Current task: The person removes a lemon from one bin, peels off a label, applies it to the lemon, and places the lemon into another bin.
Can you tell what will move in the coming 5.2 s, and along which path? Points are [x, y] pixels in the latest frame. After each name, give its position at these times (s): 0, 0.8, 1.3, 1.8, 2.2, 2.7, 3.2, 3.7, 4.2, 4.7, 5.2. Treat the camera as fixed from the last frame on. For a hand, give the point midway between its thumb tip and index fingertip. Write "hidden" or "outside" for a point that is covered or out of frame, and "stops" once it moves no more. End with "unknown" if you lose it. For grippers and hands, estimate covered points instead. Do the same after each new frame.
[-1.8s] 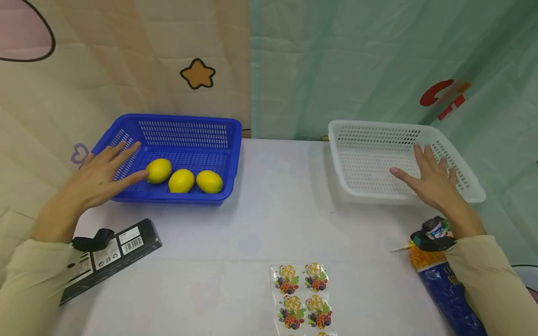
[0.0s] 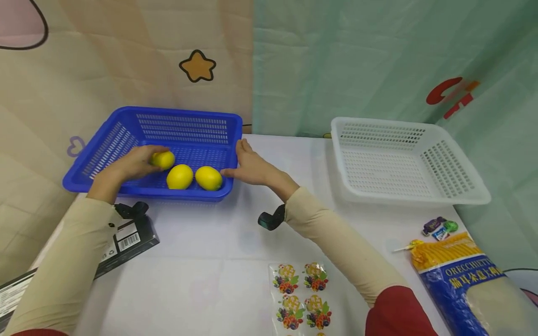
yellow lemon: [163, 160] [162, 145] [206, 149] [250, 158] [280, 165] [291, 183] [291, 187] [289, 191] stops
sheet of fruit stickers: [302, 301] [302, 301] [302, 301] [302, 301] [302, 301] [302, 301] [302, 301] [301, 300] [300, 274] [308, 253] [309, 248]
colorful fruit sticker: [286, 278] [286, 278] [286, 278] [286, 278] [286, 278] [286, 278] [286, 278] [286, 278] [290, 240] [294, 224] [294, 223]
colorful fruit sticker: [315, 276] [315, 276] [315, 276] [315, 276] [315, 276] [315, 276] [315, 276] [314, 275] [320, 245] [329, 224] [330, 221]
left hand: [162, 160] [158, 145] [202, 148] [246, 157] [272, 161] [283, 180] [283, 183] [285, 187] [287, 189] [288, 179] [296, 213]
right hand: [227, 155] [227, 154] [231, 152] [253, 155] [284, 164] [294, 182] [301, 190] [310, 276] [313, 247] [321, 231] [324, 226]

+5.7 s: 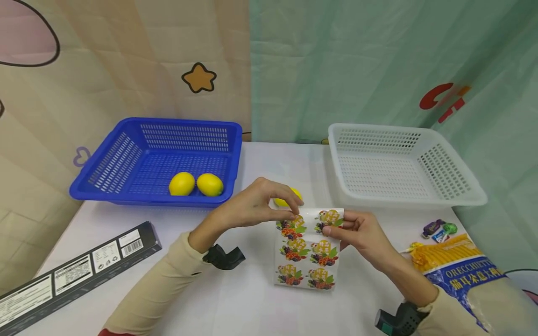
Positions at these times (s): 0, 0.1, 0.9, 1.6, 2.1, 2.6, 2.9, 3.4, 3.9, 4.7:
yellow lemon: [289, 198] [289, 198] [289, 198] [288, 198] [285, 200] [285, 202] [285, 205] [286, 204] [289, 206] [302, 198]
sheet of fruit stickers: [308, 249] [309, 251] [301, 290] stops
colorful fruit sticker: [292, 225] [292, 225] [289, 198] [286, 196] [286, 198] [289, 200] [289, 204] [290, 203] [292, 206] [308, 198]
colorful fruit sticker: [329, 221] [329, 221] [317, 258] stops
left hand: [295, 218] [295, 217] [284, 191] [279, 189] [280, 190] [283, 194] [284, 191] [285, 192] [287, 201] [307, 198]
right hand: [322, 228] [322, 228] [328, 249] [291, 198] [276, 200] [277, 202] [276, 205] [278, 200] [281, 199] [298, 193]

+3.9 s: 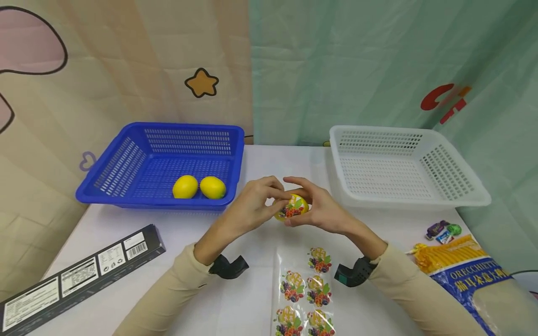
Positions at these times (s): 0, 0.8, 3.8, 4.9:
yellow lemon: [291, 207] [303, 200] [358, 190] [358, 190]
colorful fruit sticker: [293, 207] [309, 200] [363, 188] [363, 188]
left hand: [289, 202] [308, 200] [328, 170] [180, 179]
right hand: [282, 201] [300, 195] [481, 178] [440, 152]

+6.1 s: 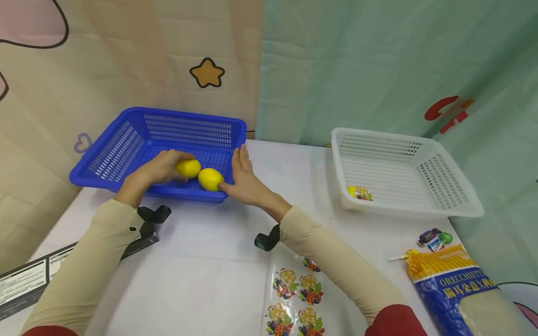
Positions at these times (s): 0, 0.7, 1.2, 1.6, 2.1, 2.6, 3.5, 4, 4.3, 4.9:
yellow lemon: [188, 168] [185, 163] [189, 147] [214, 149] [258, 168] [291, 180] [292, 195] stops
colorful fruit sticker: [312, 264] [312, 264] [312, 264] [312, 264] [312, 264] [312, 264] [312, 264] [312, 264] [312, 264] [317, 247]
left hand: [188, 168] [185, 162] [187, 148] [212, 151] [256, 168] [290, 182] [291, 197] [290, 197] [291, 200] [298, 198]
right hand: [225, 166] [225, 166] [224, 166] [231, 162] [261, 165] [293, 177] [292, 194] [308, 205] [314, 241] [315, 253]

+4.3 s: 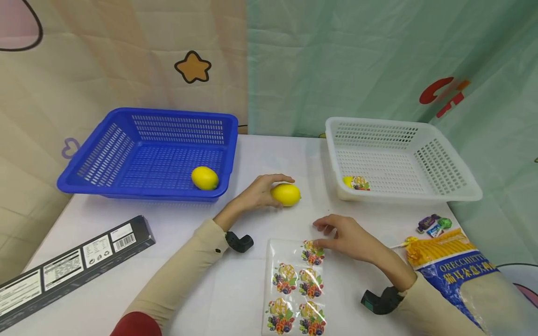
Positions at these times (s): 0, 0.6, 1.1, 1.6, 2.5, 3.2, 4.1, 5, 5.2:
sheet of fruit stickers: [296, 282] [299, 278] [292, 263] [286, 253] [285, 256] [289, 250] [292, 265] stops
colorful fruit sticker: [313, 253] [314, 243] [307, 227] [302, 222] [288, 244] [292, 230] [291, 204] [288, 194] [285, 196]
left hand: [287, 195] [294, 193] [306, 216] [302, 214] [292, 226] [296, 239] [298, 206] [283, 191] [280, 190]
right hand: [312, 235] [313, 248] [309, 231] [307, 237] [307, 237] [311, 230] [307, 245] [323, 207] [318, 200]

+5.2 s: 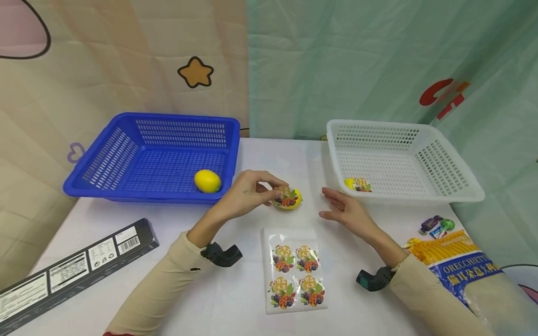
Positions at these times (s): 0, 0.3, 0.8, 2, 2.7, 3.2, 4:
colorful fruit sticker: [287, 197] [286, 198] [282, 201] [289, 205] [290, 206] [295, 201] [299, 204]
left hand: [282, 192] [280, 193] [277, 195] [284, 198] [284, 192] [291, 206] [298, 205]
right hand: [319, 202] [302, 197] [285, 201] [281, 205] [283, 206] [285, 204] [290, 207]

